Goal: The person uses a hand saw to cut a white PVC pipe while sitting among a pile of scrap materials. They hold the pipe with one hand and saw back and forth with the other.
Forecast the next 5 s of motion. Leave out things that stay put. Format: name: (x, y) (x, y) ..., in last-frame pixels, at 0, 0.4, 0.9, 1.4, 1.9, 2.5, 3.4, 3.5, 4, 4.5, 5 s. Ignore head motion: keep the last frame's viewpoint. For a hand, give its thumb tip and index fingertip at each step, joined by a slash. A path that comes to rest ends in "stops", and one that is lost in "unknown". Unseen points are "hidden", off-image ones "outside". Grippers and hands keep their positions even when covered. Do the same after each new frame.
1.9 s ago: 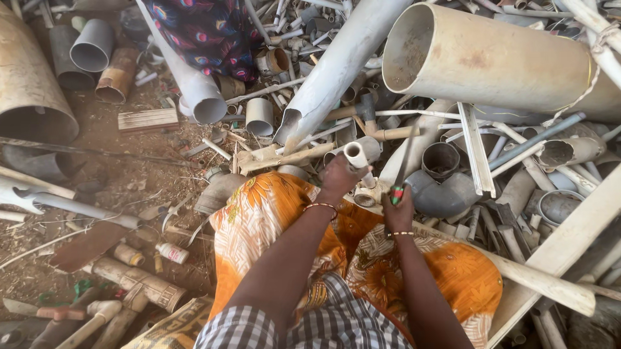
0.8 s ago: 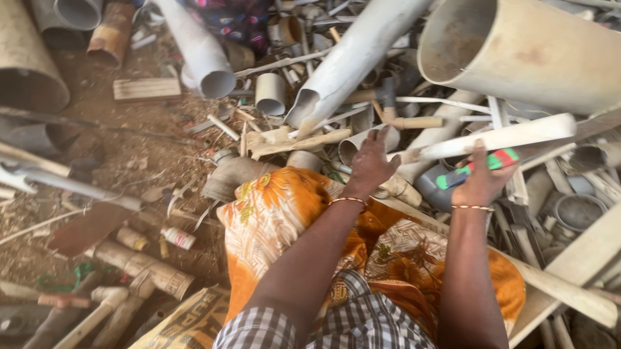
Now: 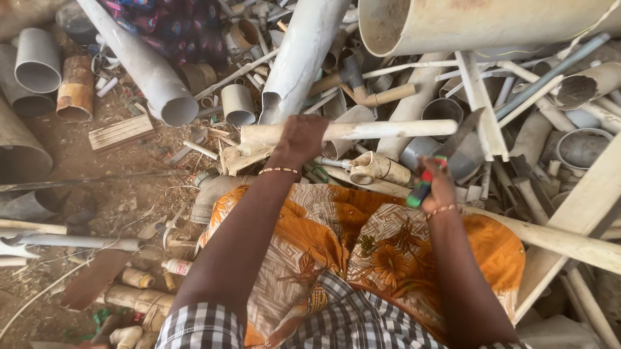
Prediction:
off-white PVC pipe: (347, 131) (326, 156) (326, 160) (327, 158) (321, 158) (322, 155) (326, 156) (327, 155) (322, 154) stops
hand saw with green and red handle: (444, 155) (407, 171) (361, 166) (362, 159) (373, 160) (366, 157) (375, 159) (371, 159) (377, 160) (371, 158) (380, 159)
left hand: (325, 142)/(330, 122) (319, 158)/(324, 153) (336, 150)/(330, 150) (334, 155)/(329, 156) (337, 155)/(335, 155) (335, 159)/(332, 159) (346, 156)/(340, 156) (348, 160)/(342, 158) (344, 155)/(341, 156) stops
right hand: (426, 155)/(431, 156) (394, 177)/(406, 166) (359, 183)/(364, 182) (359, 178)/(368, 173) (366, 180)/(372, 176) (366, 178)/(373, 173) (370, 175)/(377, 173) (370, 177)/(375, 175) (371, 175)/(375, 176) (371, 175)/(377, 171) (373, 171)/(379, 171)

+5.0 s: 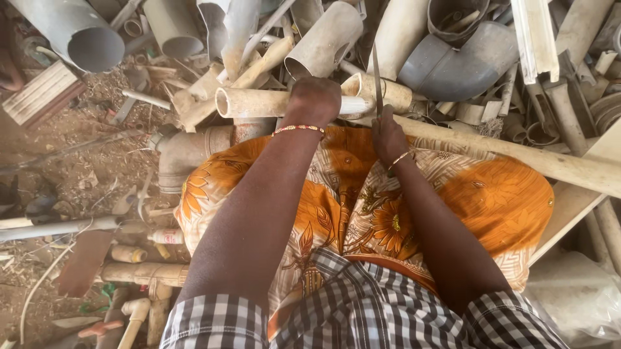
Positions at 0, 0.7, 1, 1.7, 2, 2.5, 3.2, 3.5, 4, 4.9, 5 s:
hand saw with green and red handle: (378, 99) (366, 96) (369, 97) (365, 99) (364, 101) (374, 109) (366, 106) (375, 100) (369, 94) (370, 101) (378, 103)
right hand: (370, 116)/(377, 114) (367, 118)/(374, 116) (371, 120)/(376, 115) (367, 125)/(373, 123) (366, 129)/(372, 127) (366, 128)/(374, 122) (363, 128)/(369, 123) (370, 122)/(378, 115) stops

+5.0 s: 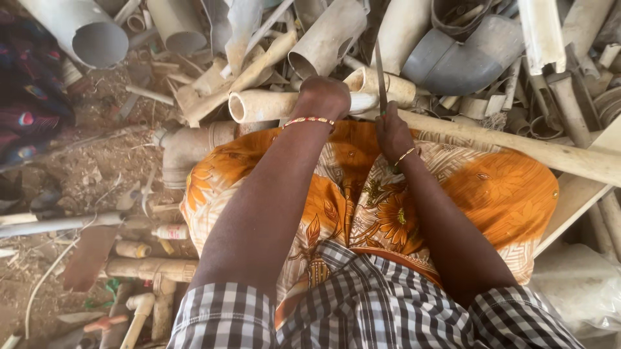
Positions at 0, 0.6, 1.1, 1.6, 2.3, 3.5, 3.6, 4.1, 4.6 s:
hand saw with green and red handle: (382, 97) (383, 99) (385, 91) (375, 87) (378, 92) (389, 99) (382, 104) (363, 92) (371, 98)
right hand: (375, 115)/(383, 111) (375, 118)/(384, 111) (382, 111)/(389, 110) (371, 113)/(378, 112) (372, 115)/(379, 111) (385, 119)/(396, 98) (379, 124)/(384, 100) (371, 107)/(363, 91) (333, 180)/(337, 170)

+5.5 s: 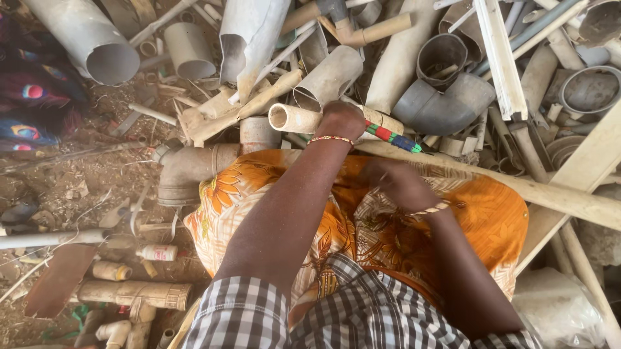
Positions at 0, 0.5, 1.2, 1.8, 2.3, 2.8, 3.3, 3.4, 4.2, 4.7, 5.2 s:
off-white PVC pipe: (325, 123) (317, 134) (322, 127) (314, 123) (312, 119) (311, 108) (334, 104) (335, 105) (344, 104) (352, 99) (353, 97)
hand saw with green and red handle: (371, 126) (387, 134) (371, 119) (369, 127) (380, 126) (374, 122) (404, 101) (394, 105) (417, 86) (414, 90) (395, 97)
left hand: (355, 121)/(354, 112) (350, 121)/(347, 113) (340, 125)/(335, 124) (339, 116)/(337, 119) (340, 115)/(337, 114) (349, 115)/(344, 116) (349, 98)/(345, 100) (349, 98)/(345, 100) (354, 98)/(354, 85) (356, 95)/(349, 88) (358, 91)/(355, 78)
right hand: (374, 179)/(366, 170) (394, 147)/(397, 147) (369, 147)/(376, 138) (371, 148)/(376, 143) (375, 142)/(379, 139) (372, 144)/(377, 137) (393, 124)/(397, 116) (395, 123)/(395, 120) (408, 106)/(401, 117) (404, 109)/(410, 121) (406, 104)/(403, 113)

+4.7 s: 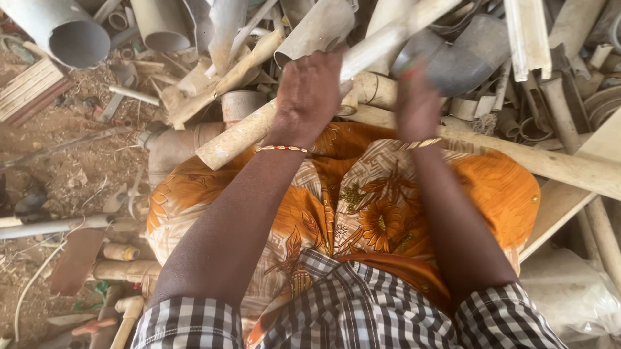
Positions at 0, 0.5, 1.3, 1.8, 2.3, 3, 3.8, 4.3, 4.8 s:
off-white PVC pipe: (328, 78) (326, 77) (319, 78) (316, 83) (314, 83) (304, 87) (304, 87) (315, 82) (307, 87)
hand saw with green and red handle: (408, 56) (383, 69) (403, 61) (413, 56) (388, 66) (381, 68) (407, 53) (386, 55) (412, 54)
left hand: (332, 72)/(325, 63) (331, 68)/(327, 52) (328, 70)/(328, 50) (326, 80)/(330, 57) (323, 81)/(332, 52) (325, 71)/(333, 47) (336, 72)/(333, 61) (342, 67)/(339, 44) (340, 74)/(336, 52)
right hand: (396, 80)/(405, 94) (396, 77)/(393, 88) (397, 77)/(402, 72) (408, 73)/(406, 82) (404, 72)/(401, 83) (390, 83)/(394, 83) (398, 79)/(397, 75) (389, 75)/(396, 71) (403, 77)/(408, 67)

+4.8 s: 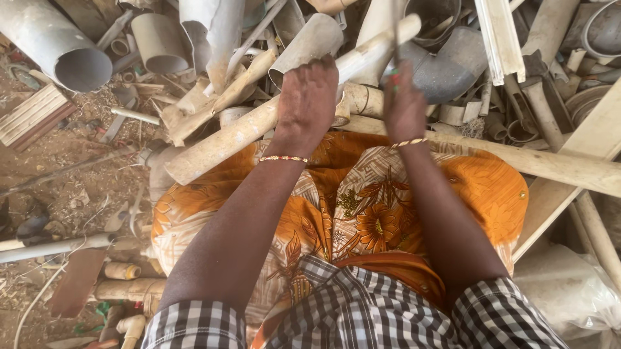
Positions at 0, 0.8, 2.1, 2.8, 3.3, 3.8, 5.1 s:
off-white PVC pipe: (296, 98) (292, 104) (293, 100) (286, 102) (276, 102) (280, 103) (300, 97)
hand saw with green and red handle: (396, 60) (360, 78) (381, 73) (363, 78) (362, 70) (373, 67) (377, 65)
left hand: (327, 84)/(321, 63) (322, 81)/(323, 61) (315, 81)/(319, 60) (320, 82)/(322, 79) (316, 88)/(317, 82) (315, 83)/(316, 75) (320, 82)/(329, 50)
right hand: (389, 83)/(393, 73) (376, 85)/(376, 94) (384, 84)/(386, 85) (370, 90)/(374, 72) (363, 94)/(369, 83) (371, 89)/(376, 77) (369, 90)/(375, 85)

